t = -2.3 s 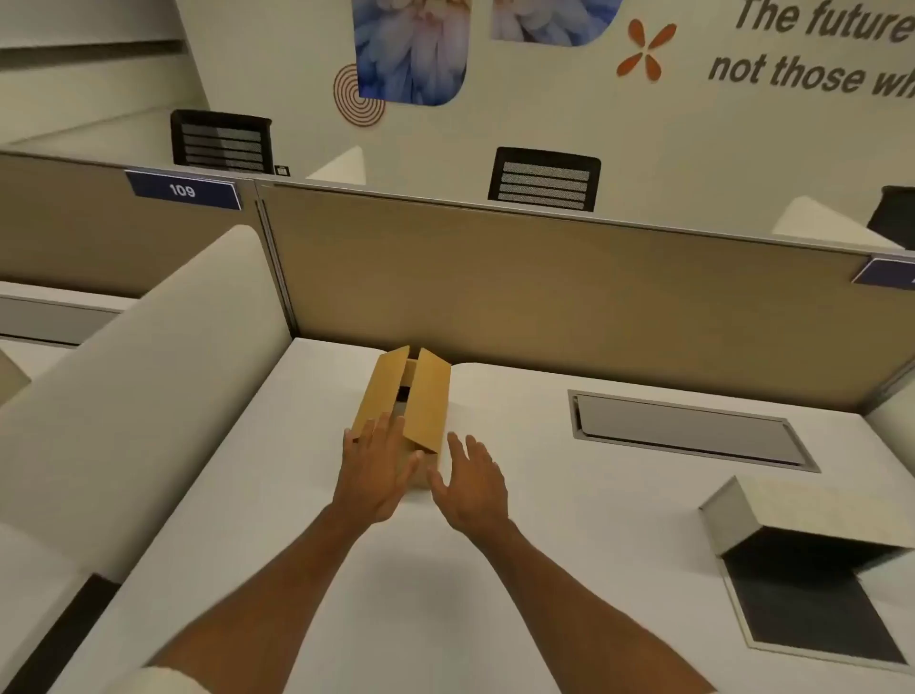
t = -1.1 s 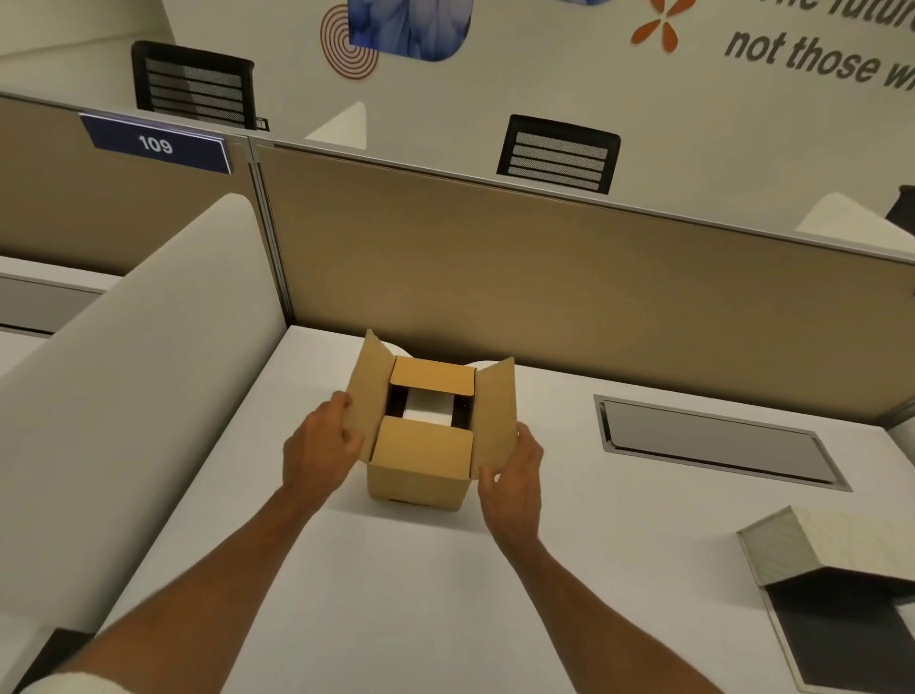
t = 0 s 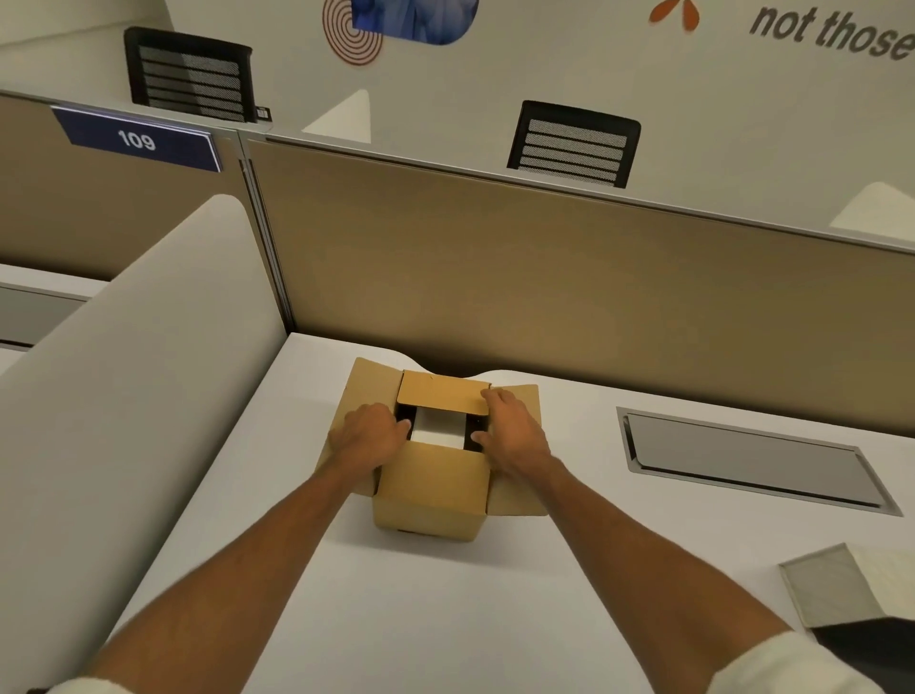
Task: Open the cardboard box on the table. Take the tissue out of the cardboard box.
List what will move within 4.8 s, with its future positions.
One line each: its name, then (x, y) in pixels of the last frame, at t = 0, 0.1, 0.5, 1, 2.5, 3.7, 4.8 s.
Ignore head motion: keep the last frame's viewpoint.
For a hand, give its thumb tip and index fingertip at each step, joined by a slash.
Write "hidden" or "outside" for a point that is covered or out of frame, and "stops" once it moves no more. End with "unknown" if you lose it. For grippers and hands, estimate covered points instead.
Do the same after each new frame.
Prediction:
brown cardboard box: (436, 458) (438, 460) (438, 456) (432, 471) (438, 462) (438, 462) (421, 440)
stack of white tissues: (439, 429) (439, 429) (439, 429) (439, 429) (432, 444) (429, 444) (582, 453)
left hand: (406, 417)/(394, 437) (411, 423)/(400, 443) (431, 463)/(408, 411) (414, 528)/(397, 415) (417, 529)/(396, 411) (412, 531)/(393, 412) (458, 430)/(461, 440)
right hand: (473, 431)/(484, 391) (474, 429)/(484, 385) (474, 429)/(483, 396) (490, 377)/(498, 374) (427, 453)/(450, 456) (410, 457)/(435, 458) (538, 428)/(546, 420)

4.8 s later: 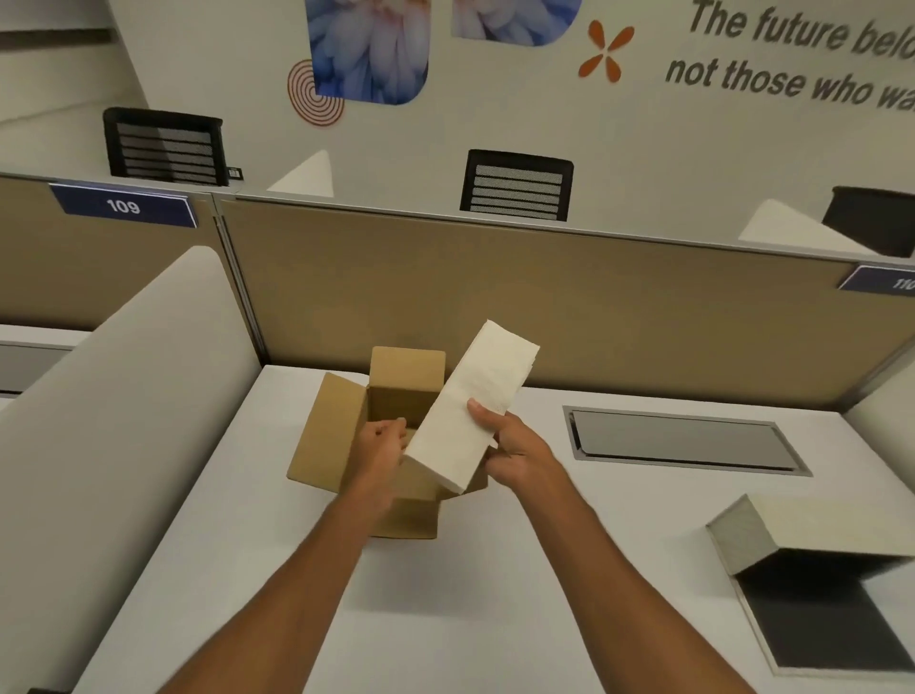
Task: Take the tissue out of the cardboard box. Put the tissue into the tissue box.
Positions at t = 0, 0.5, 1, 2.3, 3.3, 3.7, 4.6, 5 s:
stack of white tissues: (473, 405) (644, 492) (803, 578) outside (862, 620) stops
left hand: (404, 420)/(409, 430) (563, 471)/(579, 499) (764, 602)/(715, 572) (856, 627)/(793, 612) (807, 606)/(758, 604) (805, 607)/(757, 604) (801, 587)/(746, 596) (797, 595)/(751, 598)
right hand: (467, 410)/(477, 405) (622, 489)/(623, 481) (828, 565)/(815, 548) outside (902, 613)/(907, 619) (902, 615)/(910, 621) (900, 583)/(899, 609) (899, 583)/(897, 607)

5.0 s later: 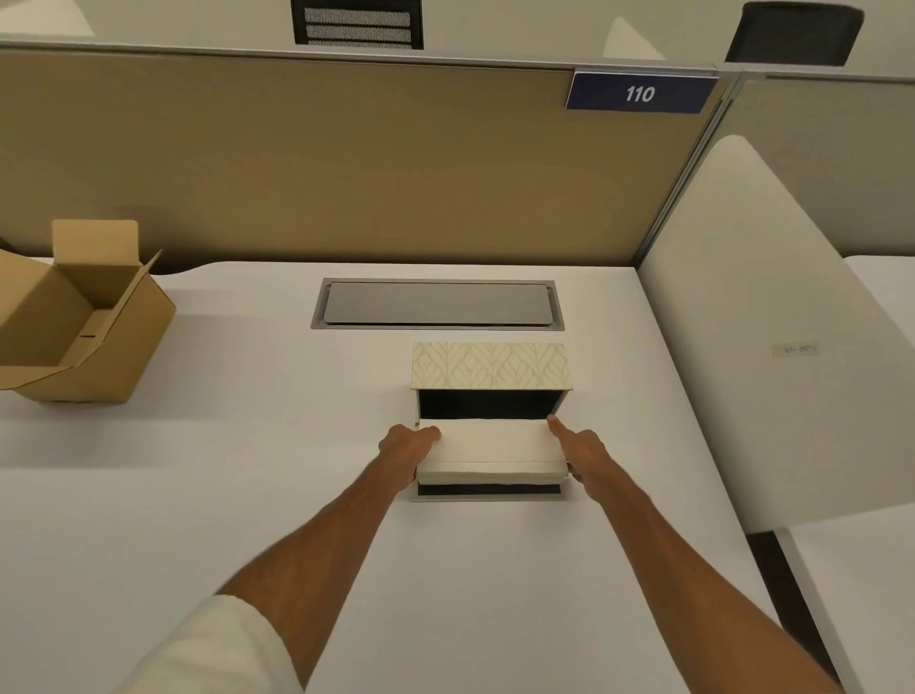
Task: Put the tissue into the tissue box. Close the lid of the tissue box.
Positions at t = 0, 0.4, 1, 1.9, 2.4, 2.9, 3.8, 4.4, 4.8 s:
patterned cream tissue box: (490, 392) (490, 392) (490, 392) (490, 392) (490, 392) (490, 392) (492, 413) (493, 421) (494, 425)
left hand: (439, 432)/(415, 439) (433, 422)/(404, 429) (459, 500)/(459, 405) (444, 483)/(454, 418) (448, 484)/(456, 416) (395, 356)/(391, 380) (402, 383)/(409, 407) (415, 406)/(432, 430) (414, 417)/(434, 436)
right hand: (549, 416)/(567, 440) (544, 417)/(569, 433) (526, 498)/(527, 408) (532, 485)/(523, 420) (528, 490)/(523, 416) (564, 388)/(582, 380) (563, 391)/(571, 419) (562, 398)/(575, 422) (564, 411)/(573, 436)

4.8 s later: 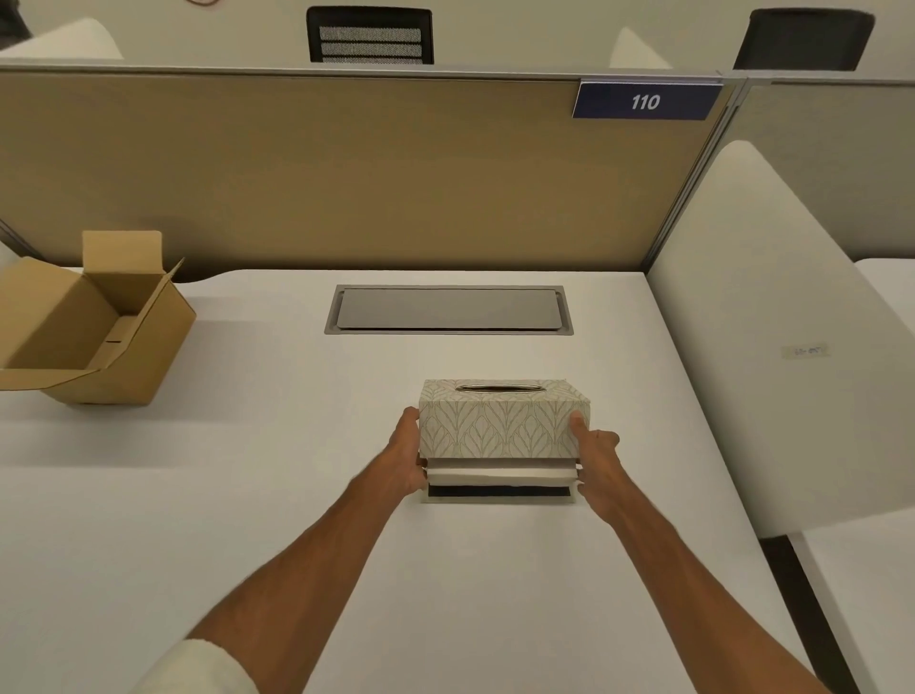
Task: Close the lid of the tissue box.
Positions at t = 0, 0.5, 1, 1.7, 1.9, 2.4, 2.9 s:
patterned cream tissue box: (503, 426) (501, 437) (504, 438) (505, 439) (506, 442) (503, 450) (502, 453)
left hand: (424, 418)/(444, 437) (423, 441)/(445, 440) (425, 416)/(443, 434) (447, 421)/(448, 442) (444, 425)/(439, 445) (437, 449)/(432, 467) (425, 453)/(422, 473)
right hand: (573, 413)/(582, 438) (570, 416)/(562, 440) (559, 426)/(556, 443) (554, 435)/(552, 442) (553, 444)/(555, 453) (560, 467)/(561, 476) (574, 462)/(579, 480)

